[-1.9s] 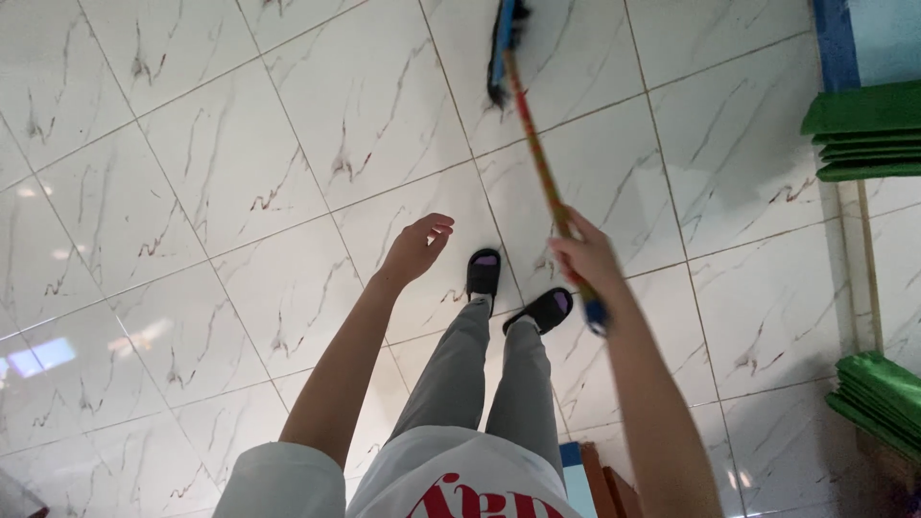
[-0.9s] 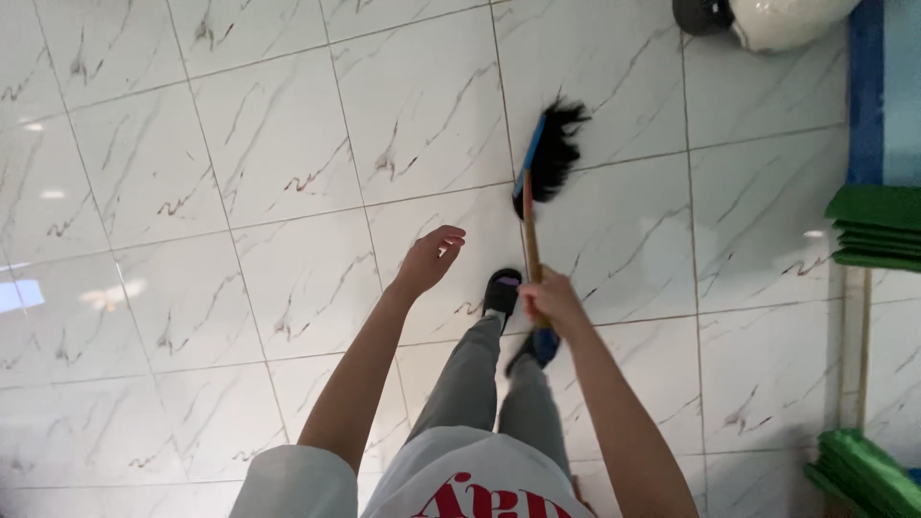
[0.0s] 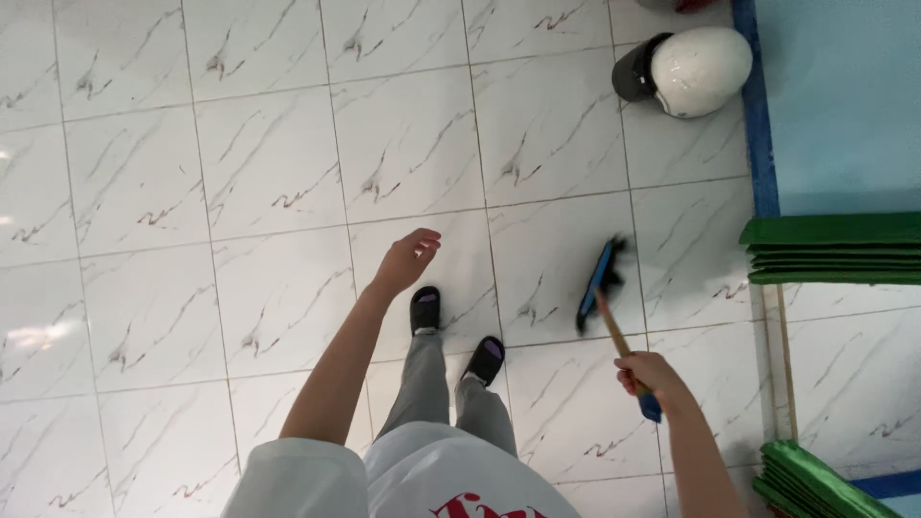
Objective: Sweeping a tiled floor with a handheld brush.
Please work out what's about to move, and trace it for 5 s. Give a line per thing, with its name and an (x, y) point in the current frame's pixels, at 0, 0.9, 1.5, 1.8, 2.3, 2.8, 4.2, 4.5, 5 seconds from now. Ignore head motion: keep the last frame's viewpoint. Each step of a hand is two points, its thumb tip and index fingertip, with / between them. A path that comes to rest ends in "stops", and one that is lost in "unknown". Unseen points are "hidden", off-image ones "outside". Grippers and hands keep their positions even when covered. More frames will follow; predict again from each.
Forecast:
broom with blue head and black bristles: (610, 322) (470, 160) (528, 306) (410, 216) (520, 180) (525, 216) (572, 137) (519, 80) (687, 199)
left hand: (432, 248)/(436, 237) (379, 207)/(385, 198) (368, 194)/(374, 186) (361, 195)/(367, 189) (370, 185)/(375, 177) (405, 174)/(408, 168) (493, 144)/(498, 138) (484, 148)/(488, 143) (521, 139)/(526, 135)
right hand: (616, 361)/(621, 370) (484, 234)/(488, 217) (520, 356)/(522, 364) (398, 277)/(401, 279) (537, 287)/(545, 268) (519, 262)/(523, 266) (556, 209)/(565, 206) (544, 152)/(540, 151) (713, 278)/(721, 266)

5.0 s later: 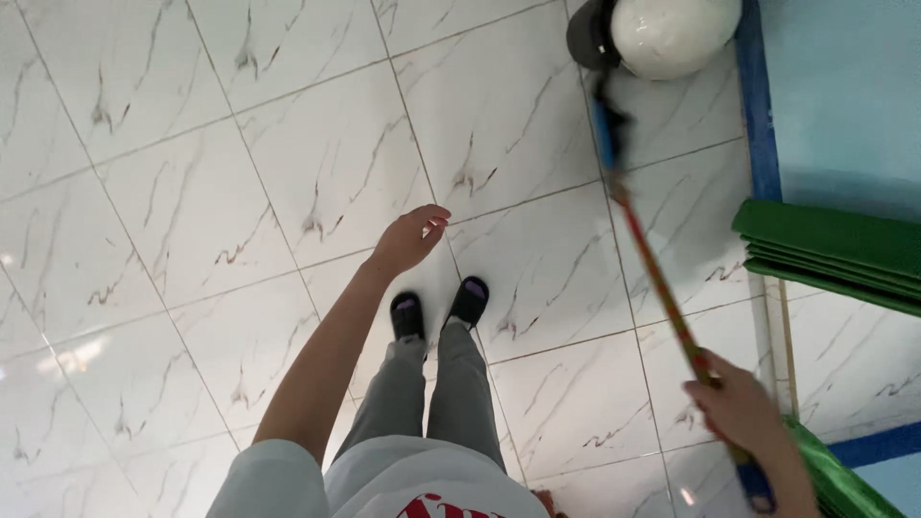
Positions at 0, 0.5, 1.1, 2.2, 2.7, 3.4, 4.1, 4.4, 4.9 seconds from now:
broom with blue head and black bristles: (651, 266) (586, 209) (591, 183) outside outside outside outside outside (735, 151)
left hand: (439, 227)/(444, 216) (422, 194)/(428, 184) (442, 127)/(447, 118) (649, 103)/(646, 98) (637, 30)/(633, 25) (698, 9)/outside outside (742, 18)/(725, 9) (684, 95)/(668, 85)
right hand: (680, 381)/(692, 351) (573, 302)/(580, 294) (679, 278)/(675, 243) outside (904, 18)/(911, 9) outside outside outside (844, 214)/(831, 205)

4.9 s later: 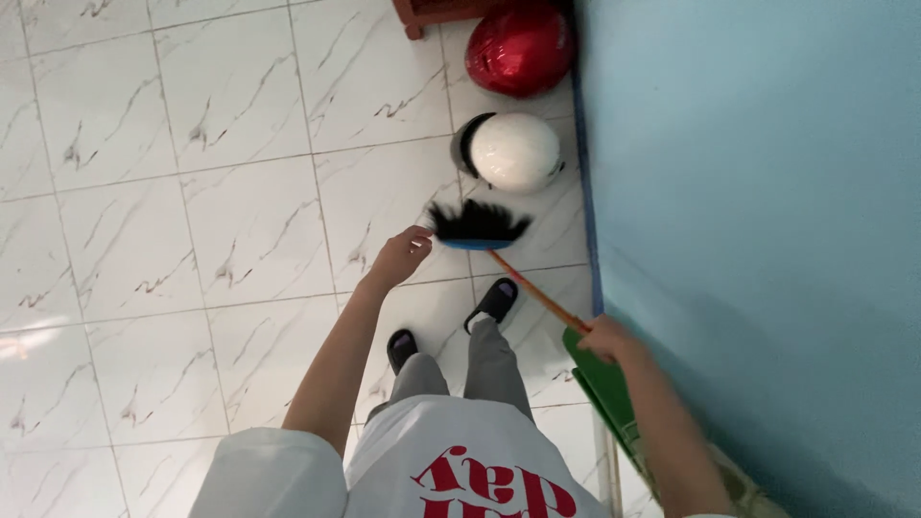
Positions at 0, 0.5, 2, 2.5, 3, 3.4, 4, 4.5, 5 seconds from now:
broom with blue head and black bristles: (518, 279) (417, 291) (409, 151) (315, 162) (406, 207) (287, 241) (300, 224) (208, 323) (123, 219)
left hand: (429, 244)/(428, 233) (354, 295)/(355, 282) (307, 269)/(308, 258) (306, 275)/(308, 267) (297, 275)/(298, 264) (246, 290)/(248, 279) (159, 312)/(163, 303) (140, 317)/(144, 307) (133, 313)/(139, 304)
right hand: (580, 343)/(580, 334) (467, 364)/(465, 353) (449, 208)/(454, 191) (354, 202)/(357, 198) (445, 267)/(452, 258) (316, 279)/(318, 289) (333, 300)/(339, 280) (219, 356)/(220, 361) (186, 287)/(191, 263)

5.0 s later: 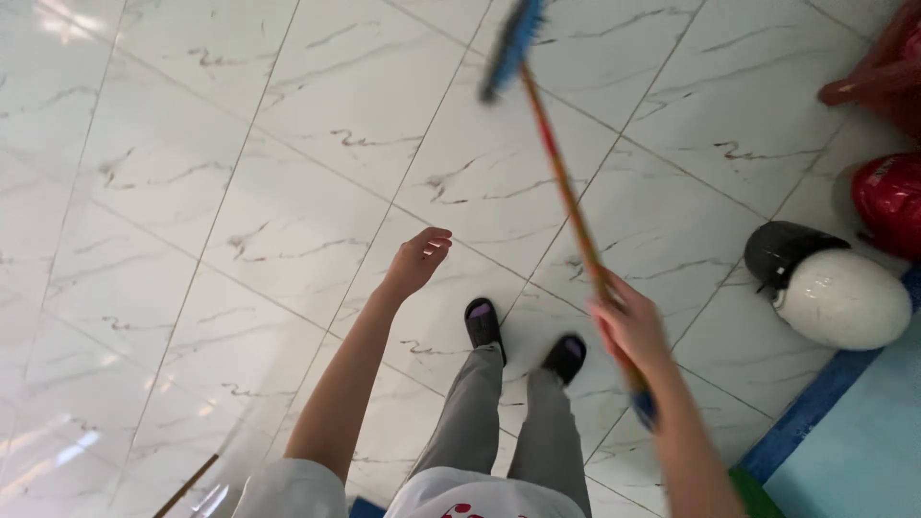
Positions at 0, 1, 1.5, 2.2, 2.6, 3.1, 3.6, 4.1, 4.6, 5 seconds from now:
broom with blue head and black bristles: (555, 161) (629, 14) (864, 110) (744, 63) outside outside outside outside (810, 32) outside
left hand: (446, 246)/(449, 234) (580, 129)/(578, 117) (660, 58)/(666, 45) outside outside outside outside outside outside outside
right hand: (592, 305)/(594, 268) (650, 112)/(649, 115) (919, 256)/outside (679, 150)/(689, 142) outside (817, 60)/(815, 67) outside outside/(735, 16) (730, 29)/(729, 38) outside

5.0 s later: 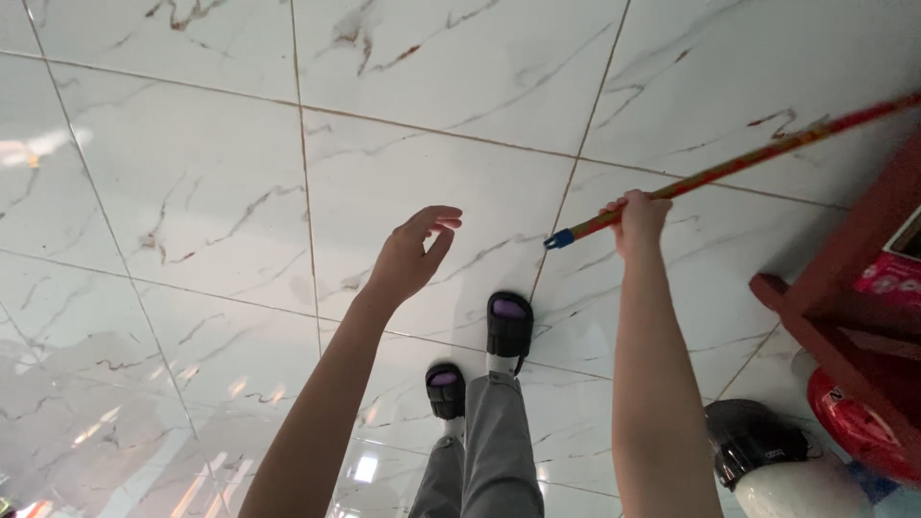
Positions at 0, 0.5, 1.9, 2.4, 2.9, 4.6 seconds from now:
broom with blue head and black bristles: (763, 154) (601, 110) outside outside outside outside
left hand: (446, 234)/(454, 216) (424, 257)/(438, 238) (128, 240)/(133, 209) outside (48, 196)/(55, 151) (84, 256)/(80, 212)
right hand: (624, 194)/(632, 195) (522, 289)/(546, 279) (308, 112)/(336, 57) (714, 517)/(776, 351) (800, 237)/(815, 237) (429, 81)/(434, 73)

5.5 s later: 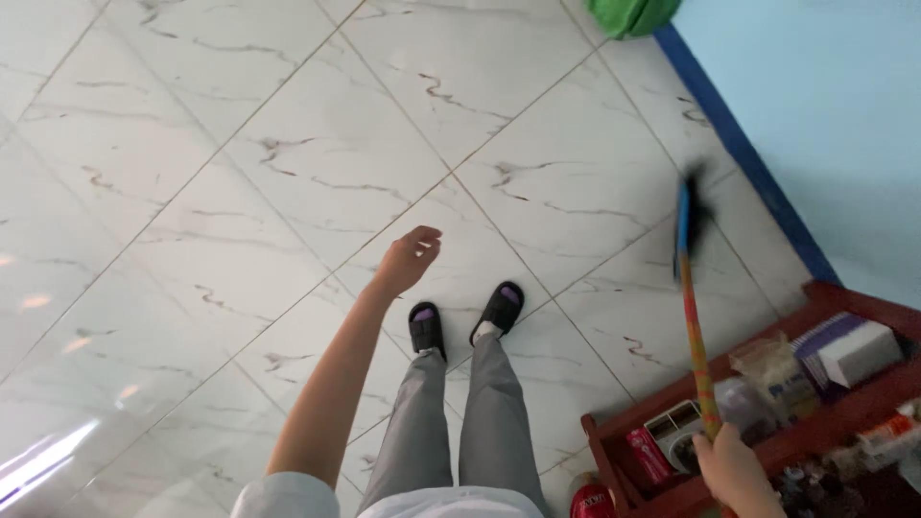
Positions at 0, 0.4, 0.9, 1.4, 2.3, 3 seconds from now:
broom with blue head and black bristles: (692, 319) (596, 308) (504, 182) (595, 392) (529, 245) (398, 266)
left hand: (437, 247)/(437, 235) (431, 257)/(432, 243) (403, 253)/(405, 240) (372, 260)/(376, 248) (346, 271)/(350, 259) (307, 299)/(307, 286)
right hand: (692, 427)/(712, 433) (554, 343)/(564, 348) (530, 286)/(530, 283) (577, 427)/(577, 442) (545, 371)/(551, 373) (420, 331)/(424, 342)

